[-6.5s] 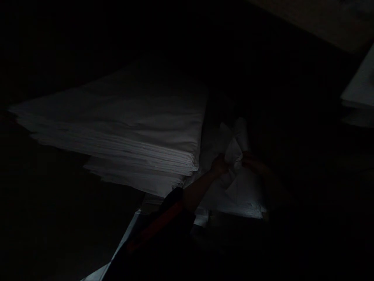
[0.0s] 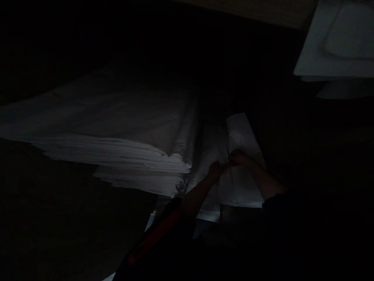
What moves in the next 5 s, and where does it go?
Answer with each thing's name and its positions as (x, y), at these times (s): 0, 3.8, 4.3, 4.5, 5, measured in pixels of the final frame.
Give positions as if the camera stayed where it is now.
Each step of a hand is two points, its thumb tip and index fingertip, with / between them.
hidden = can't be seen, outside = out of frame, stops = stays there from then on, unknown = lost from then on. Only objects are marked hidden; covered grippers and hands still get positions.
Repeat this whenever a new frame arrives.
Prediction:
left hand: (229, 166)/(223, 166) (258, 177)/(256, 167) (210, 178)/(204, 170) (210, 178)/(204, 170) (231, 179)/(234, 176)
right hand: (228, 160)/(231, 162) (245, 152)/(244, 146) (226, 160)/(226, 160) (231, 165)/(231, 165) (222, 164)/(226, 166)

